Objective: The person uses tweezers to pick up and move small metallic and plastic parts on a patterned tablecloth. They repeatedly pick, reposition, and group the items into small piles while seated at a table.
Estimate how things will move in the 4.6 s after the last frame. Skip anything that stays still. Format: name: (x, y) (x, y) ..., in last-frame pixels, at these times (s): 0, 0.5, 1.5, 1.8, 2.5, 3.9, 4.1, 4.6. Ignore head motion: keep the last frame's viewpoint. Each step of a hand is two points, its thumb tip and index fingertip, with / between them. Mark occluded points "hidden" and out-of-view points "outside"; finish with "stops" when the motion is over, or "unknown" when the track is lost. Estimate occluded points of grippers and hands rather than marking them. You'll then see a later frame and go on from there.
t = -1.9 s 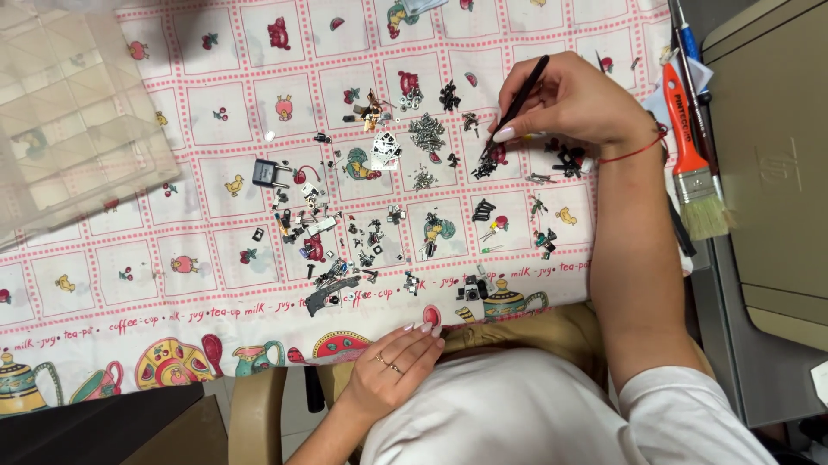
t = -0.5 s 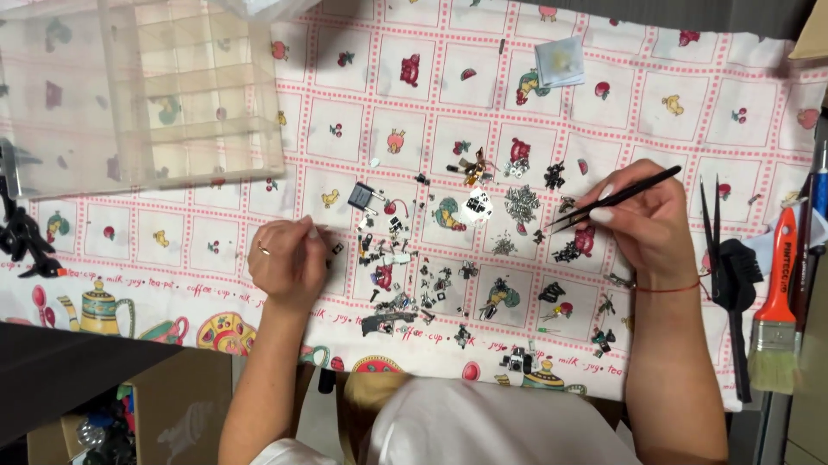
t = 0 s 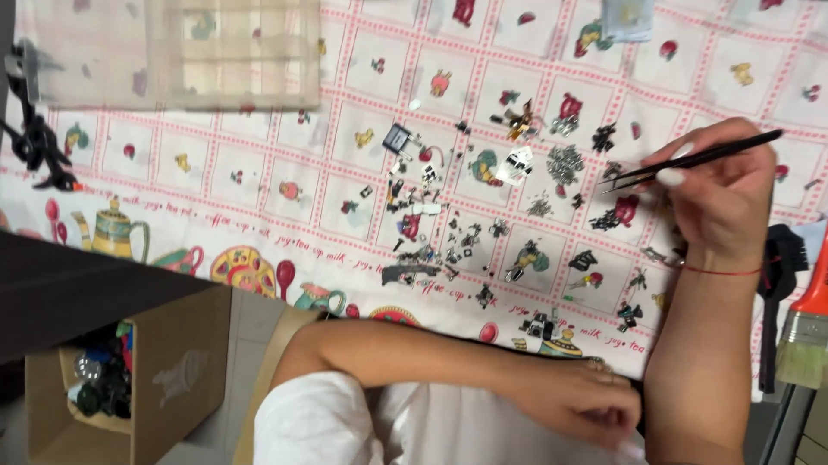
black tweezers: (692, 160) (567, 188) (458, 207) (493, 185) (521, 175) (520, 196) (525, 192) (612, 195)
small rectangular silver plate: (426, 208) (426, 208) (424, 211) (438, 207) (464, 182) (458, 187) stops
left hand: (625, 451)/(621, 432) (615, 403)/(594, 408) (618, 416)/(601, 418) (618, 417)/(591, 423) (618, 418)/(585, 411) stops
right hand: (668, 176)/(693, 152) (533, 208)/(539, 186) (433, 217)/(436, 208) (472, 197)/(480, 186) (490, 175)/(504, 173) (498, 204)/(505, 197) (502, 200)/(512, 193) (578, 200)/(599, 195)

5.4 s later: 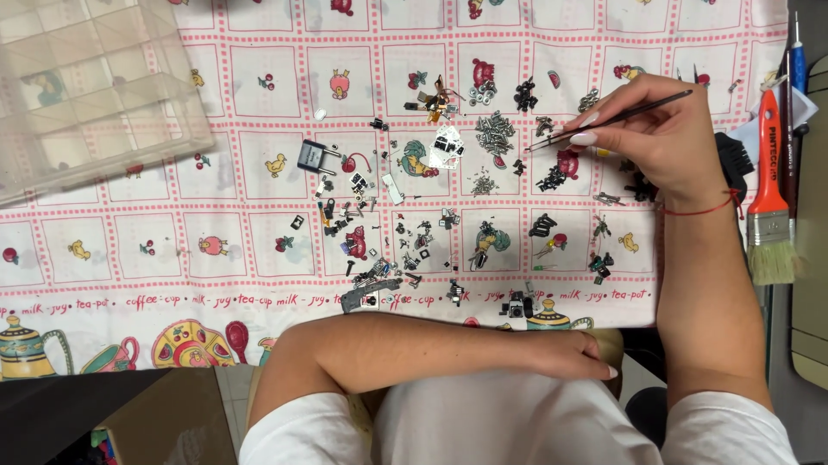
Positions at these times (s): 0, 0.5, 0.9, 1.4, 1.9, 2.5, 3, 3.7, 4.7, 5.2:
black tweezers: (611, 120) (601, 131) (618, 135) (622, 126) (499, 180) (468, 197) (591, 174) (646, 142) (674, 114) (567, 155)
right hand: (579, 137)/(598, 124) (573, 151)/(583, 137) (589, 165)/(592, 146) (593, 151)/(604, 133) (475, 191)/(470, 179) (452, 203)/(452, 205) (568, 194)/(587, 180) (611, 153)/(632, 144) (636, 116)/(660, 110) (534, 160)/(539, 149)

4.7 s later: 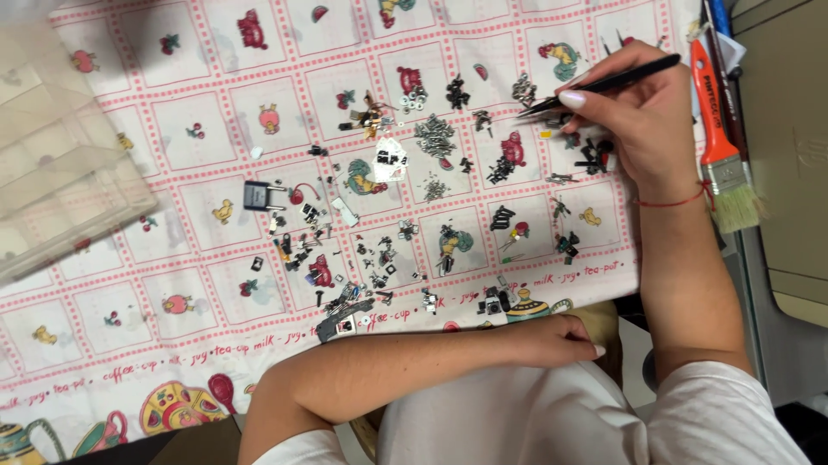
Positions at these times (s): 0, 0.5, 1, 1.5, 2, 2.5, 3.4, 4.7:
black tweezers: (599, 87) (496, 152) (409, 214) (402, 220) (396, 241) (396, 236) (435, 190) (536, 84)
right hand: (564, 96)/(585, 86) (466, 162)/(468, 151) (399, 225)/(391, 217) (405, 226)/(383, 226) (413, 236)/(373, 253) (399, 245)/(374, 247) (416, 206)/(411, 197) (524, 96)/(505, 75)

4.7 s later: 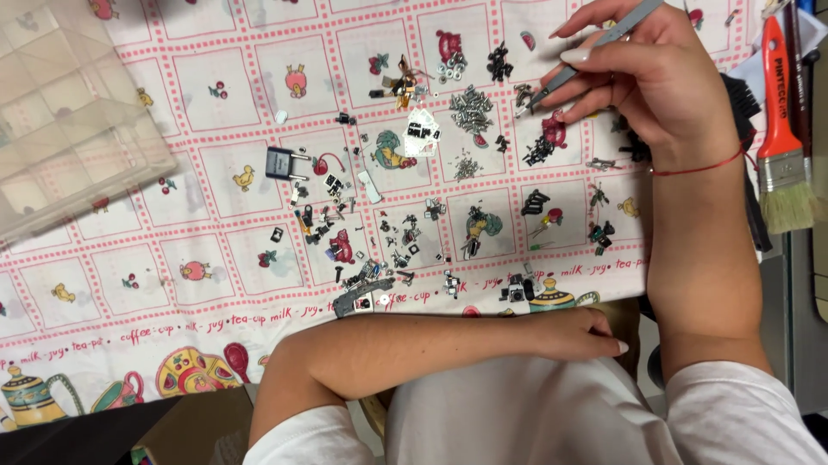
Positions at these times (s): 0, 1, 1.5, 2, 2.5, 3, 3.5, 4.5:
black tweezers: (595, 52) (590, 57) (561, 63) (561, 57) (580, 48) (620, 29) (586, 48) (556, 64)
right hand: (580, 64)/(560, 40) (579, 64)/(573, 43) (534, 72)/(534, 61) (537, 67)/(542, 56) (573, 51)/(577, 37) (666, 17)/(657, 10) (610, 38)/(615, 34) (532, 77)/(535, 69)

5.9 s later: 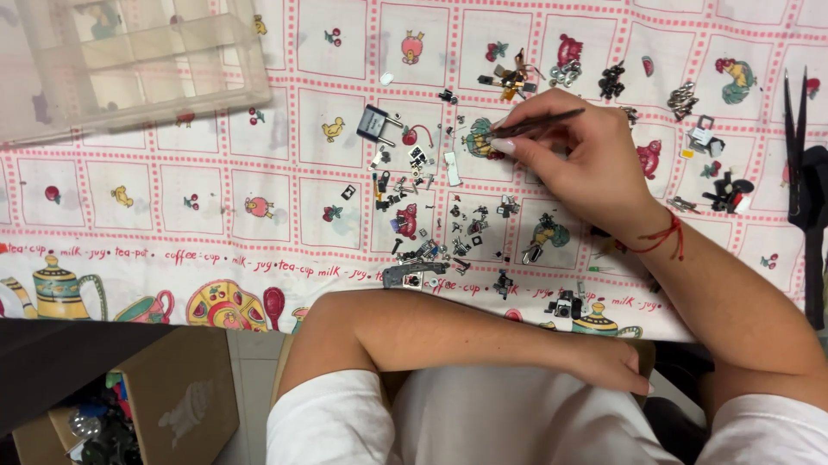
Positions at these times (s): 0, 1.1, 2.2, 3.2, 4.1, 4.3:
black tweezers: (533, 124) (519, 187) (637, 186) (628, 189) (583, 229) (585, 228)
left hand: (649, 390)/(615, 394) (652, 391)/(616, 382) (651, 391)/(619, 380) (649, 391)/(624, 386) (654, 393)/(617, 378) (655, 392)/(617, 377)
right hand: (509, 142)/(505, 126) (507, 202)/(497, 197) (613, 201)/(614, 188) (607, 205)/(609, 187) (575, 235)/(562, 238) (575, 236)/(564, 237)

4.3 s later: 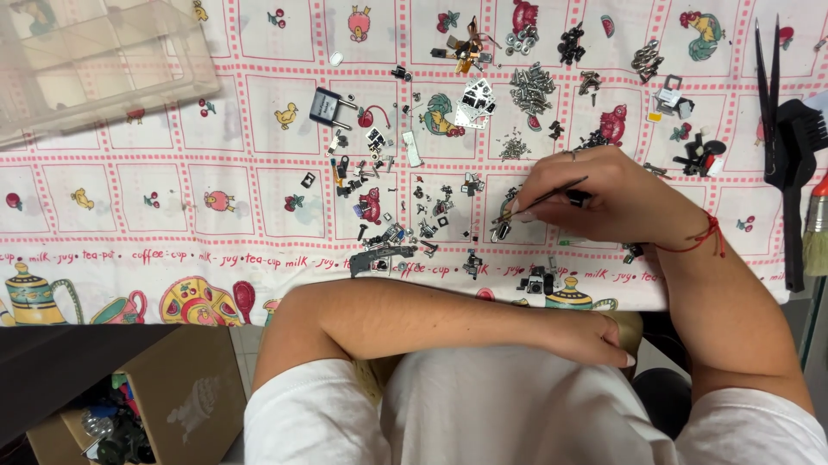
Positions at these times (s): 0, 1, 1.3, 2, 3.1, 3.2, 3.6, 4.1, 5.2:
black tweezers: (541, 200) (576, 157) (568, 158) (477, 195) (473, 216) (483, 205) (562, 127) (562, 134) (611, 91)
left hand: (631, 363)/(593, 349) (596, 389)/(593, 376) (509, 363)/(520, 340) (489, 345)/(504, 323) (484, 336)/(496, 323) (487, 336)/(497, 325) (494, 335)/(503, 320) stops
right hand: (532, 209)/(520, 210) (566, 171)/(556, 168) (559, 170)/(551, 167) (461, 203)/(453, 194) (449, 224)/(445, 222) (461, 213)/(458, 210) (536, 148)/(534, 138) (536, 164)/(542, 149) (573, 120)/(584, 100)

